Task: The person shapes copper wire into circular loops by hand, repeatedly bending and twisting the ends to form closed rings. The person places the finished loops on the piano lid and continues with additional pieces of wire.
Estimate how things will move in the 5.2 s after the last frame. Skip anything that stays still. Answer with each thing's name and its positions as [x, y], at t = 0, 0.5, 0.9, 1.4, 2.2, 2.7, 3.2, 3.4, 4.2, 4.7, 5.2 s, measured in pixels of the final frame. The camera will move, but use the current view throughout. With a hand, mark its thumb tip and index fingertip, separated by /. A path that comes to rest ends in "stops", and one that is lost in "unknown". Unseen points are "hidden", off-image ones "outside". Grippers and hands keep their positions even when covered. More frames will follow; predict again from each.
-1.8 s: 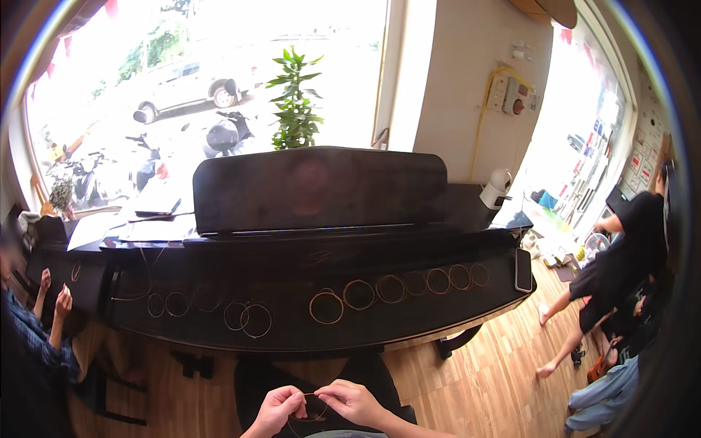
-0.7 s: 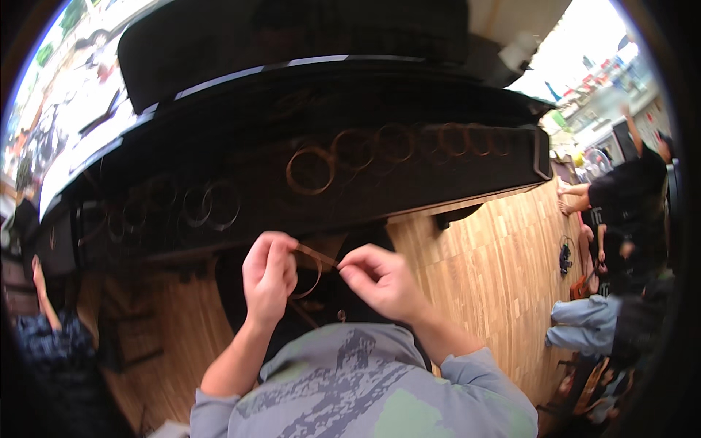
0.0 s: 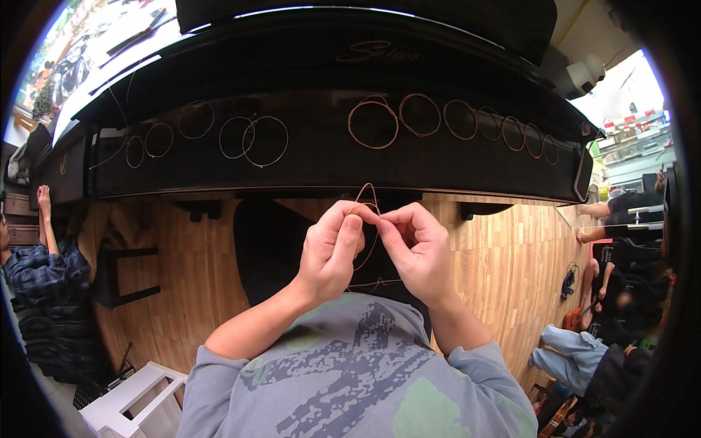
long copper wire: [367, 224] [361, 236] [360, 233] [355, 238] [367, 226] [367, 234] [354, 261] [352, 253] [352, 263] [357, 271] [369, 267]
left hand: [353, 215]/[371, 222] [347, 213]/[350, 240] [345, 217]/[342, 238] [340, 206]/[347, 219] [342, 222]/[342, 210] [348, 228]/[344, 213] [354, 241]/[337, 234] [352, 242]/[337, 237] [340, 242]/[340, 253] [346, 266]/[347, 267] [347, 245]/[355, 253]
right hand: [382, 224]/[383, 222] [409, 203]/[394, 210] [439, 206]/[435, 204] [446, 256]/[426, 234] [395, 218]/[393, 229] [383, 227]/[384, 220] [373, 247]/[368, 236] [376, 246]/[371, 238] [369, 265]/[371, 260] [370, 258]/[374, 253] [376, 246]/[376, 243]

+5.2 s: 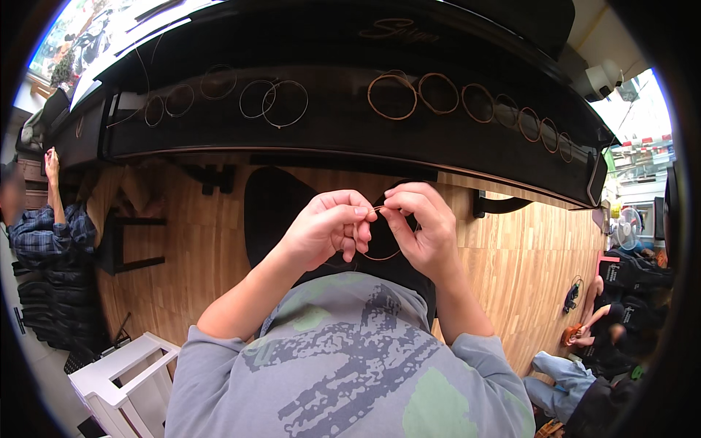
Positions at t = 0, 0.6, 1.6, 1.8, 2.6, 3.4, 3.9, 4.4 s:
long copper wire: [379, 230] [386, 217] [364, 216] [363, 222] [362, 227] [375, 211] [367, 237] [382, 212]
left hand: [359, 206]/[366, 215] [360, 199]/[363, 208] [341, 181]/[353, 189] [353, 190]/[365, 199] [352, 200]/[365, 204] [350, 200]/[361, 208] [357, 203]/[366, 214] [372, 233]/[367, 191]
right hand: [388, 209]/[389, 204] [414, 195]/[422, 194] [380, 218]/[380, 213] [378, 221]/[373, 215] [386, 216]/[386, 208] [420, 177]/[415, 164] [380, 202]/[380, 217] [422, 166]/[413, 173]

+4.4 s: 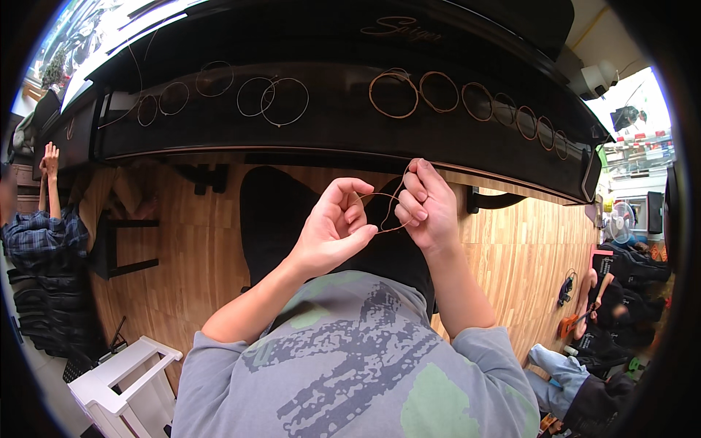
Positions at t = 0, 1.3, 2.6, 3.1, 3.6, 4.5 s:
long copper wire: [386, 208] [378, 197] [363, 197] [361, 215] [350, 224] [350, 214]
left hand: [377, 229]/[371, 188] [374, 212]/[376, 193] [355, 193]/[361, 183] [321, 199]/[350, 193] [330, 207]/[345, 207] [329, 202]/[341, 200]
right hand: [424, 163]/[415, 169] [393, 200]/[392, 201] [389, 210]/[388, 210] [391, 213]/[387, 207] [372, 217]/[361, 209] [356, 239]/[359, 202]

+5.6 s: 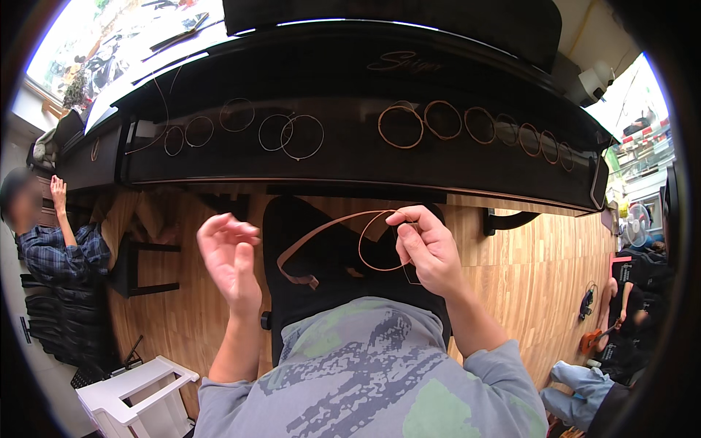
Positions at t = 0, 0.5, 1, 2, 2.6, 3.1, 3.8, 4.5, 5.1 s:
long copper wire: [367, 230] [352, 254] [352, 263] [341, 258] [349, 246] [339, 257] [345, 265] [347, 260] [335, 243]
left hand: [249, 251]/[234, 223] [342, 256]/[333, 254] [297, 266]/[288, 280] [276, 257]/[272, 272] [295, 243]/[291, 243] [298, 247]/[313, 244] [306, 255]/[313, 263] [335, 275]/[340, 256] [275, 214]/[284, 263]
right hand: [399, 231]/[390, 225] [370, 259]/[363, 248] [410, 252]/[407, 220] [378, 262]/[386, 250] [457, 255]/[432, 270] [380, 256]/[369, 256] [395, 252]/[398, 272] [365, 264]/[382, 284] [371, 263]/[377, 266]

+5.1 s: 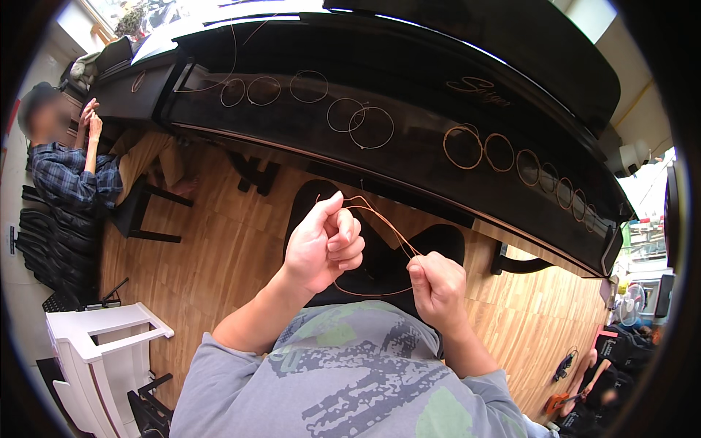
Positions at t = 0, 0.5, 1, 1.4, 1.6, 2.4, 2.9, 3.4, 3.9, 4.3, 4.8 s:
long copper wire: [383, 235] [393, 233] [412, 225] [398, 220] [369, 215] [272, 221] [311, 211] [226, 225] [237, 97] [256, 50] [272, 36]
left hand: [332, 192]/[332, 241] [372, 206]/[362, 195] [388, 253]/[387, 253] [375, 258]/[378, 261] [352, 273]/[362, 270] [302, 283]/[310, 286] [218, 233]/[211, 220] [181, 275]/[168, 254] [180, 160]/[195, 168] [187, 106]/[197, 114] [211, 72]/[210, 81]
right hand: [409, 264]/[412, 269] [414, 273]/[416, 255] [425, 251]/[420, 257] [421, 252]/[420, 260] [418, 255]/[424, 268] [342, 319]/[346, 250] [401, 223]/[401, 218] [244, 174]/[248, 160] [243, 10]/[249, 8] outside outside

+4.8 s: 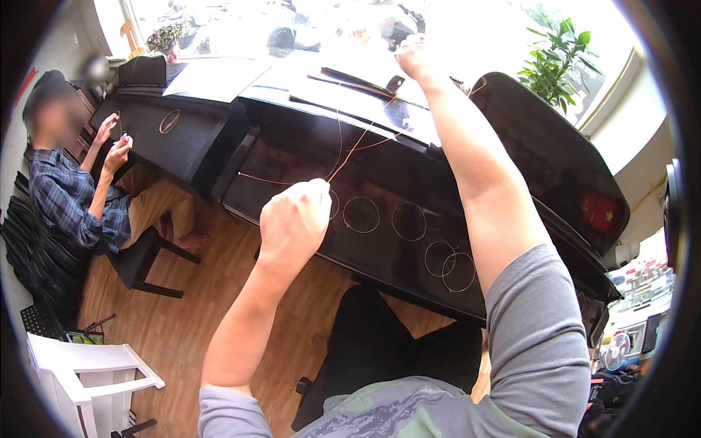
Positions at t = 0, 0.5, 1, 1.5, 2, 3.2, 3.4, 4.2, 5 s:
long copper wire: [361, 137] [334, 127] [328, 132] [320, 124] [329, 142] [324, 151] stops
smallest silver wire coil: [330, 205] [330, 205] [330, 205] [330, 205] [330, 205] [358, 229] [369, 230] [421, 249] [443, 242]
small silver wire coil: [361, 214] [361, 214] [361, 214] [361, 214] [361, 214] [361, 214] [377, 207] [431, 234] [453, 229]
thin dull wire coil: [409, 221] [409, 221] [409, 221] [409, 221] [409, 221] [409, 221] [409, 221] [409, 221] [466, 239]
medium silver wire coil: [440, 258] [440, 258] [440, 258] [440, 258] [440, 258] [440, 258] [440, 258] [440, 258] [479, 276]
large silver wire coil: [458, 272] [458, 272] [458, 272] [458, 272] [458, 272] [458, 272] [457, 265] [481, 264] [484, 288]
left hand: [322, 187]/[317, 196] [314, 169]/[305, 170] [324, 160]/[323, 158] [304, 159]/[295, 150] [323, 224]/[316, 211] [390, 261]/[381, 222] [390, 264]/[387, 227] [418, 271]/[419, 254] [454, 274]/[458, 238]
right hand: [396, 50]/[400, 49] [382, 55]/[382, 55] [367, 126]/[370, 115] [400, 100]/[395, 96] [419, 64]/[417, 56] [403, 282]/[421, 244] [401, 266]/[418, 233] [478, 343]/[486, 338] [464, 291]/[479, 270]

